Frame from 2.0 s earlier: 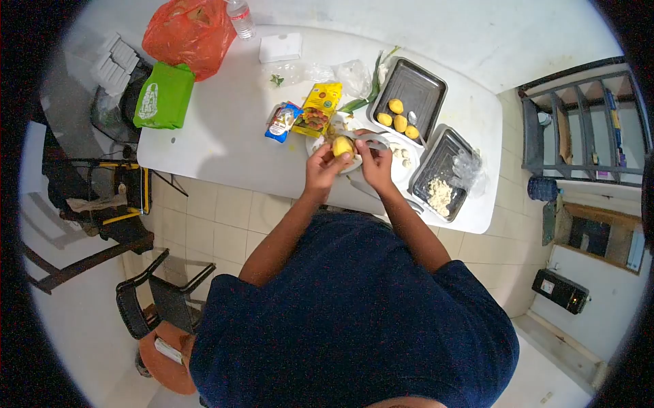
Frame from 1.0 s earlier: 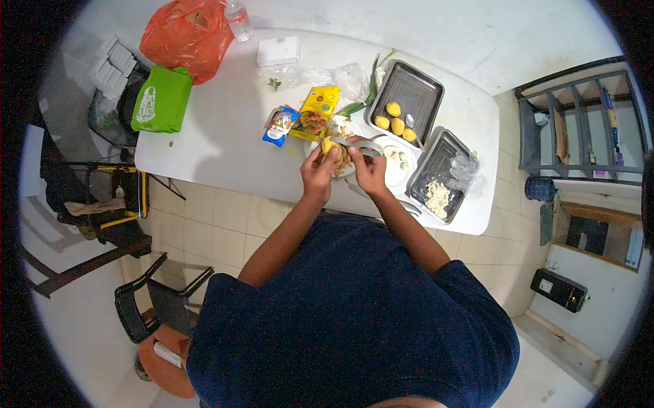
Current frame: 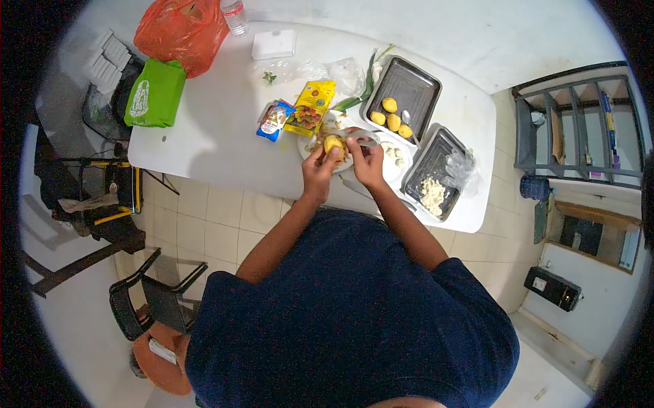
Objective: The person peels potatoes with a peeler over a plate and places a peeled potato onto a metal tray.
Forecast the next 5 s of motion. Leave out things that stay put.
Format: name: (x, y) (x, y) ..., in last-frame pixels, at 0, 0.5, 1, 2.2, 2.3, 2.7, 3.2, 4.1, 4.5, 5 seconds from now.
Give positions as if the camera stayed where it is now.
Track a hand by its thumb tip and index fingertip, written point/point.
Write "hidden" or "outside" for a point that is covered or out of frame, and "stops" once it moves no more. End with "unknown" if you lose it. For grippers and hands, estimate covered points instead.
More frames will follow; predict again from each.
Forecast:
left hand: (335, 150)/(337, 142) (331, 147)/(331, 138) (338, 148)/(336, 141) (339, 157)/(340, 147) (343, 157)/(344, 148) (332, 152)/(334, 145) (336, 156)/(337, 148) (346, 159)/(346, 150) (339, 154)/(336, 146) (329, 152)/(336, 145)

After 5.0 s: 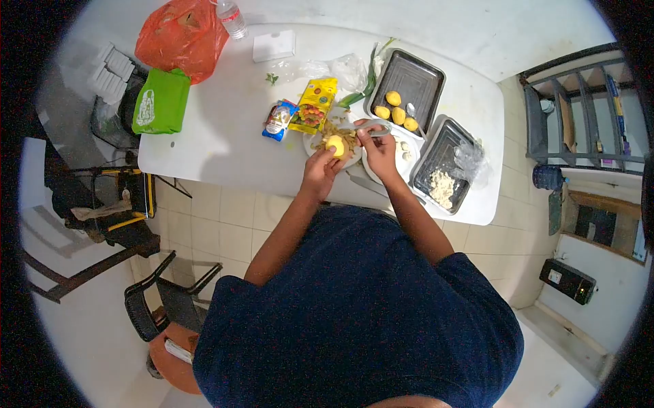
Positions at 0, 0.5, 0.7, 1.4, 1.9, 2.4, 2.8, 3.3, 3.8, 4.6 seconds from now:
grey vegetable peeler: (366, 126) (355, 139) (352, 139) (350, 134) (352, 133) (351, 129) (360, 130) (351, 134) (348, 132) (362, 130)
left hand: (331, 148)/(339, 141) (330, 146)/(333, 141) (331, 146)/(331, 143) (332, 149)/(332, 144) (332, 149)/(334, 145) (332, 151)/(335, 146) (321, 147)/(327, 144) (327, 148)/(330, 146) (331, 156)/(332, 149) (318, 150)/(325, 145)
right hand: (359, 132)/(358, 132) (349, 144)/(347, 140) (348, 146)/(345, 141) (345, 141)/(342, 138) (347, 140)/(344, 138) (346, 136)/(346, 141) (355, 134)/(354, 140) (346, 142)/(346, 146) (342, 139)/(344, 143) (356, 135)/(353, 134)

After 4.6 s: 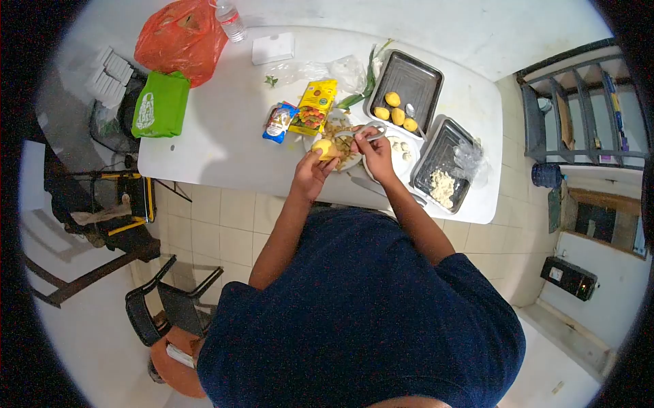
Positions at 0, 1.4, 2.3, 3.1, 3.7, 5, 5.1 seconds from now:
yellow potato: (325, 150) (322, 144) (328, 139) (333, 139) stops
grey vegetable peeler: (363, 131) (343, 162) (362, 129) (369, 131) (361, 136) (368, 138) (362, 142)
left hand: (319, 151)/(326, 146) (328, 147)/(323, 142) (329, 141)/(327, 135) (339, 141)/(335, 134) stops
right hand: (358, 136)/(354, 135) (346, 170)/(335, 149) (354, 136)/(351, 130) (363, 133)/(360, 130) (355, 141)/(353, 135) (360, 143)/(359, 135) (357, 147)/(355, 137)

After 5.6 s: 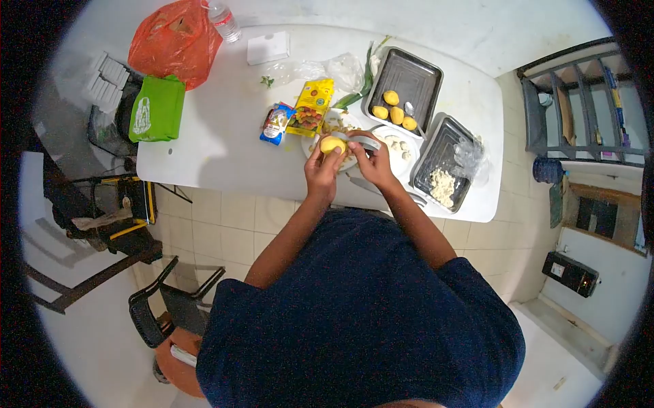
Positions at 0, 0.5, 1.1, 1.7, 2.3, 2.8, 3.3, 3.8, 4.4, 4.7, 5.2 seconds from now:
grey vegetable peeler: (358, 140) (360, 138) (357, 141) (371, 126) (356, 141) (357, 140) (362, 136) (365, 128) (367, 122) (371, 129) (356, 134)
left hand: (337, 149)/(332, 135) (328, 147)/(327, 134) (333, 144)/(332, 135) (329, 147)/(325, 138) (333, 148)/(326, 141) (335, 151)/(328, 142) (336, 151)/(337, 141) (334, 153)/(341, 147) (334, 151)/(344, 145) (321, 149)/(327, 144) (319, 146)/(324, 143)
right hand: (352, 145)/(350, 137) (353, 144)/(351, 138) (352, 145)/(349, 136) (363, 131)/(360, 125) (351, 147)/(348, 141) (351, 145)/(349, 140) (358, 139)/(354, 138) (358, 133)/(357, 137) (362, 128)/(362, 130) (370, 126)/(365, 124) (351, 142)/(350, 135)

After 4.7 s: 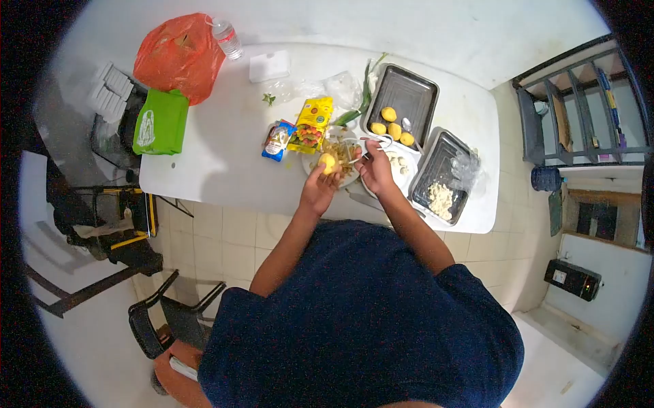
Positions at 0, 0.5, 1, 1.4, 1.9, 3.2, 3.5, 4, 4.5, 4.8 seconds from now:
yellow potato: (328, 163) (324, 163) (324, 165) (327, 165) (327, 159) (330, 159) (341, 165) (343, 172) (337, 167) (326, 160)
grey vegetable peeler: (369, 145) (355, 150) (343, 177) (343, 174) (348, 172) (360, 158) (371, 162) (372, 164) (363, 155) (352, 161)
left hand: (321, 165)/(327, 160) (319, 163)/(324, 160) (321, 161)/(326, 156) (324, 160)/(330, 157) (326, 161)/(325, 155) (335, 159)/(326, 155) (343, 163)/(335, 161) (344, 174)/(334, 172) (335, 168)/(331, 159) (333, 164)/(323, 152)
right hand: (368, 142)/(363, 141) (350, 158)/(349, 151) (344, 183)/(337, 166) (345, 182)/(339, 163) (352, 184)/(342, 162) (353, 162)/(352, 154) (366, 166)/(364, 157) (368, 171)/(365, 166) (357, 165)/(356, 159) (346, 169)/(346, 160)

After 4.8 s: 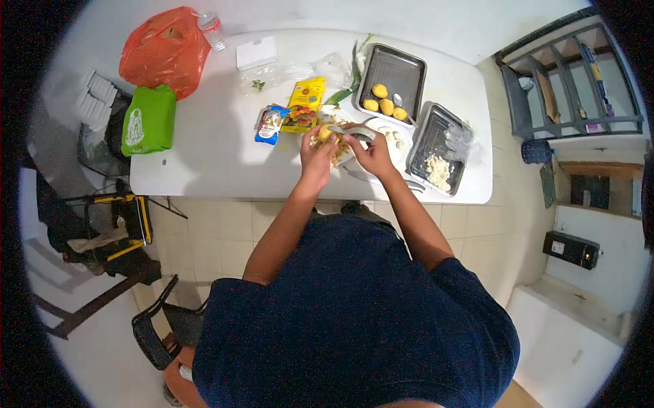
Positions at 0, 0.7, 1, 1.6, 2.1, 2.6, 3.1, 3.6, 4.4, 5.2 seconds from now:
yellow potato: (325, 135) (329, 134) (332, 134) (326, 129) (338, 134) (326, 132) (335, 134) (329, 133) (308, 146) (323, 142)
grey vegetable peeler: (353, 131) (360, 126) (364, 125) (358, 122) (355, 115) (355, 127) (354, 120) (350, 118) (328, 137) (343, 131)
left hand: (333, 137)/(321, 127) (332, 135)/(322, 126) (330, 135)/(326, 127) (331, 132)/(328, 122) (342, 136)/(338, 123) (328, 136)/(323, 124) (337, 139)/(332, 126) (331, 139)/(324, 123) (313, 149)/(308, 138) (328, 143)/(323, 136)
right hand: (348, 139)/(346, 131) (352, 132)/(351, 125) (354, 132)/(353, 127) (353, 130)/(350, 128) (348, 122)/(347, 119) (349, 135)/(347, 128) (347, 128)/(345, 119) (344, 128)/(343, 123) (321, 144)/(320, 137) (339, 138)/(338, 133)

